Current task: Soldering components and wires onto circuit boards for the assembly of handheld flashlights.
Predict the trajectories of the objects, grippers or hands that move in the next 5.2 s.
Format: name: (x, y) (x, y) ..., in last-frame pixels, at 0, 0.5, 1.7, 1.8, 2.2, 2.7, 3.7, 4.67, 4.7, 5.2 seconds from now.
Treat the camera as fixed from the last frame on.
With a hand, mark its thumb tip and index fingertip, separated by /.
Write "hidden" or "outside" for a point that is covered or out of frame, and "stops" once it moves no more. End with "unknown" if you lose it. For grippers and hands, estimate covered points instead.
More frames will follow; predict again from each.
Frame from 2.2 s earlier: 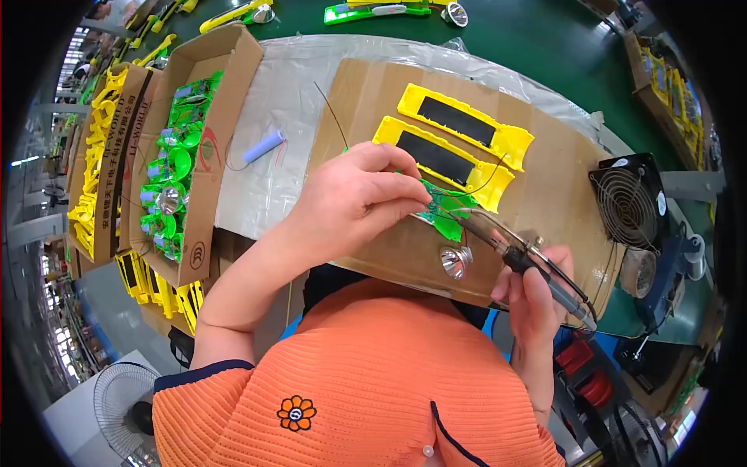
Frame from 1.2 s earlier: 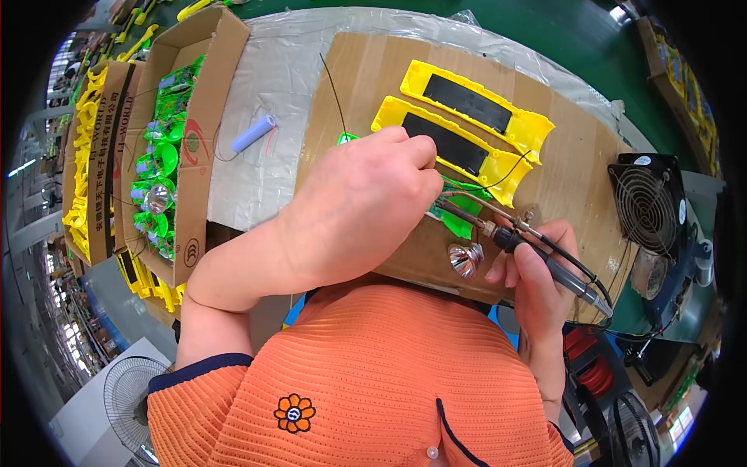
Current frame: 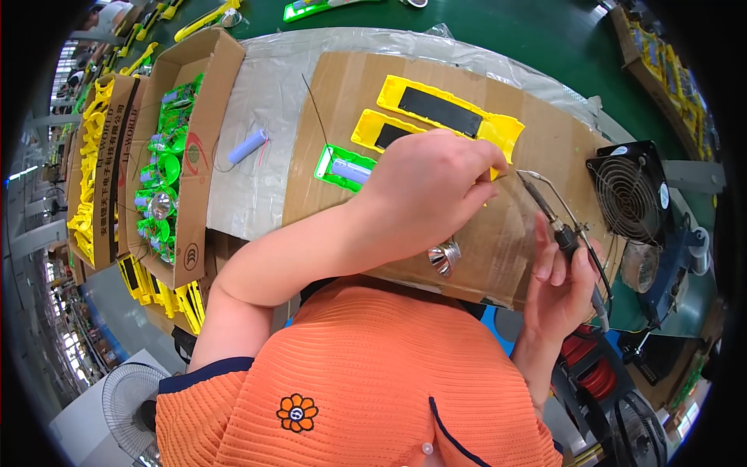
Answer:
soldering iron: (567, 241) (530, 225) (516, 245) (517, 243) (521, 245) (536, 253) (549, 255) (537, 269) stops
yellow flashlight cover: (394, 137) (455, 182) (469, 207) (469, 208) (471, 209) (478, 213) (482, 213) (496, 216) stops
left hand: (487, 192)/(492, 170) (404, 167)/(410, 157) (438, 194)/(435, 192) (438, 194)/(435, 192) (437, 192)/(436, 190) (436, 191)/(435, 189) (432, 231)/(438, 224) (464, 208)/(457, 207) stops
right hand: (582, 250)/(580, 235) (539, 231)/(545, 228) (523, 250)/(532, 247) (524, 248)/(532, 245) (530, 249)/(539, 248) (546, 258)/(556, 253) (561, 265)/(560, 260) (543, 277)/(556, 273) (541, 277)/(555, 272) (539, 274)/(551, 269)

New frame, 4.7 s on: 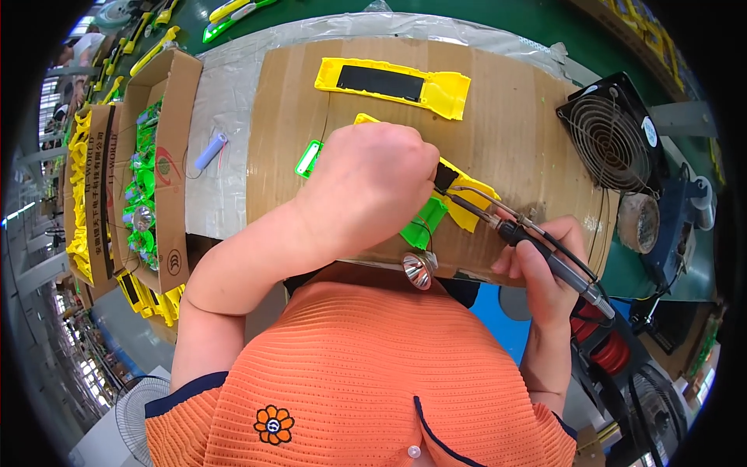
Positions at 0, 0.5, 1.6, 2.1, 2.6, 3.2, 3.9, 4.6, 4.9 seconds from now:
soldering iron: (514, 233) (509, 228) (522, 228) (511, 224) (533, 221) (531, 205) (539, 217) (538, 222) (530, 232)
left hand: (419, 177)/(412, 177) (420, 177)/(413, 175) (422, 172)/(410, 171) (424, 171)/(412, 170) (425, 170)/(415, 169) (410, 158)/(398, 163) (413, 157)/(400, 160) (321, 230)/(305, 202) (308, 145)/(300, 133)
right hand: (519, 243)/(535, 236) (515, 239)/(529, 232) (535, 234)/(543, 230) (519, 233)/(532, 228) (551, 231)/(546, 227) (552, 214)/(546, 206) (560, 228)/(556, 224) (557, 232)/(553, 233) (548, 239)/(545, 245)

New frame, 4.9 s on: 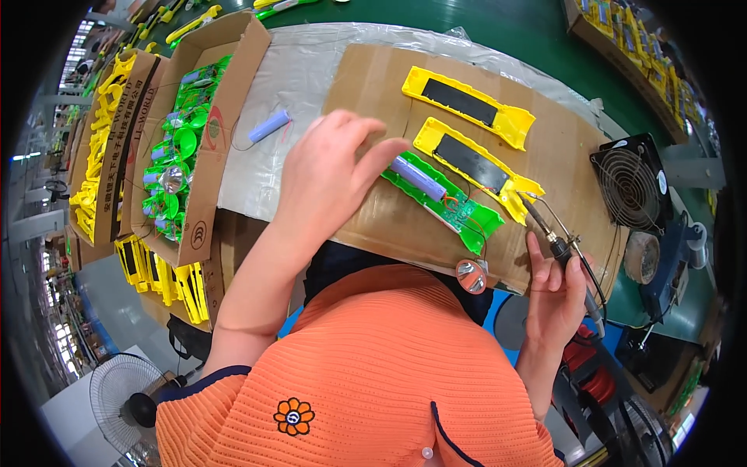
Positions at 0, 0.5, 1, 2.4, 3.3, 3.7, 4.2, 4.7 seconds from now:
soldering iron: (561, 251) (533, 282) (519, 275) (569, 257) (572, 259) (572, 254) (578, 251) (579, 259)
green flashlight housing with circuit board and reflector: (441, 198) (450, 204) (458, 215) (458, 215) (418, 9) outside stops
yellow flashlight cover: (476, 166) (476, 166) (476, 166) (476, 166) outside outside stops
green flashlight housing with circuit board and reflector: hidden hidden hidden hidden hidden hidden (217, 73) (295, 53)
left hand: (385, 141)/(376, 128) (418, 195)/(443, 190) (438, 212)/(441, 208) (458, 198)/(457, 189) (394, 11)/outside (429, 154)/(464, 103) (195, 79)/(208, 65) (258, 79)/(281, 46)
right hand: (576, 258)/(573, 263) (546, 290)/(549, 282) (532, 283)/(540, 276) (581, 263)/(577, 266) (583, 266)/(578, 272) (584, 266)/(578, 270) (591, 258)/(576, 274) (591, 266)/(581, 276)

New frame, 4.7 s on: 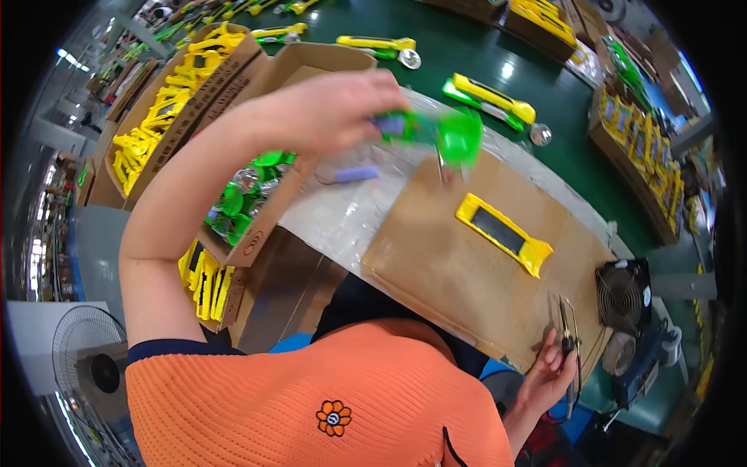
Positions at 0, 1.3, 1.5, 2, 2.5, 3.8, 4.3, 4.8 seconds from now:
soldering iron: (568, 346) (518, 329) (514, 328) (510, 325) (538, 329) (573, 290) (568, 286) (554, 303)
yellow flashlight cover: (503, 233) (503, 233) (503, 233) (503, 233) (503, 233) (503, 233) (503, 233) (515, 265)
green flashlight housing with circuit board and reflector: (420, 128) (476, 286) (476, 286) (476, 286) (476, 286) (448, 266) stops
black rectangular solar panel: (498, 230) (498, 230) (498, 230) (498, 230) (498, 230) (498, 230) (498, 230) (517, 266)
left hand: (371, 129)/(402, 110) (456, 279)/(458, 276) (456, 280)/(457, 277) (453, 280)/(453, 277) (452, 280)/(452, 277) (506, 317)/(507, 309) (487, 278)/(505, 274) (487, 249)/(488, 245)
right hand: (577, 352)/(567, 359) (530, 333)/(535, 330) (522, 334)/(532, 328) (516, 332)/(525, 327) (550, 334)/(550, 330) (582, 297)/(581, 298) (578, 295)/(580, 293) (560, 308)/(564, 308)

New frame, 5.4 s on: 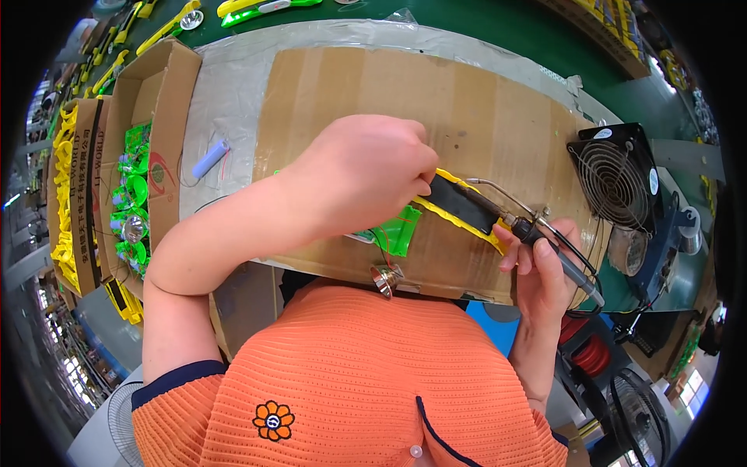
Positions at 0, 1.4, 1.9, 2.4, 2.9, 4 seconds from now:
soldering iron: (528, 232) (550, 225) (577, 229) (561, 190) (565, 188) (622, 265)
yellow flashlight cover: (458, 204) (465, 206) (480, 195) (458, 191) (459, 190) (448, 161)
black rectangular solar panel: (458, 203) (459, 201) (471, 189) (447, 188) (447, 185) (432, 131)
left hand: (419, 183)/(415, 178) (411, 163)/(425, 147) (408, 165)/(422, 149) (390, 189)/(404, 170) (416, 190)/(410, 179) (430, 139)/(447, 108)
right hand: (541, 241)/(544, 232) (559, 242)/(564, 230) (584, 255)/(589, 240) (525, 216)/(572, 190) (516, 214)/(577, 185) (606, 314)/(638, 285)

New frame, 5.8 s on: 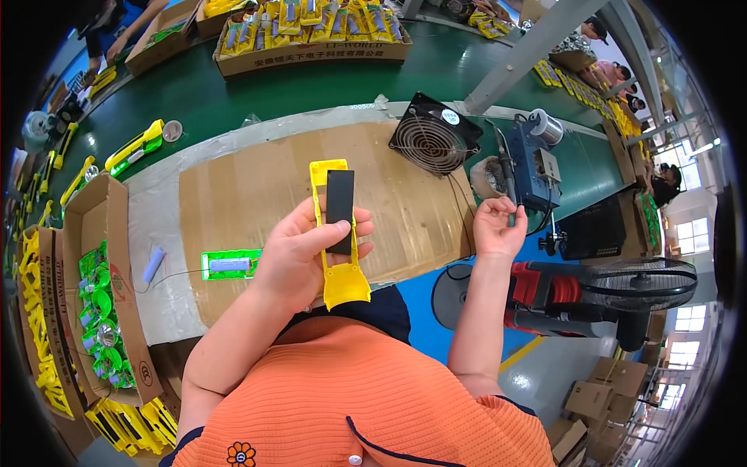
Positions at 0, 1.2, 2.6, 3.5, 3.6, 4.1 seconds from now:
yellow flashlight cover: (337, 233) (323, 286) (311, 271) (304, 269) (303, 271) (298, 259)
black rectangular solar panel: (340, 211) (342, 256) (305, 267) (301, 262) (300, 265) (303, 250)
left hand: (343, 219)/(351, 202) (325, 333)/(331, 249) (311, 322)/(319, 255) (300, 326)/(310, 252) (298, 323)/(306, 250) (298, 317)/(308, 235)
right hand: (524, 203)/(514, 207) (352, 243)/(355, 213) (309, 278)/(313, 232) (303, 281)/(307, 225) (304, 285)/(304, 230) (312, 273)/(302, 214)

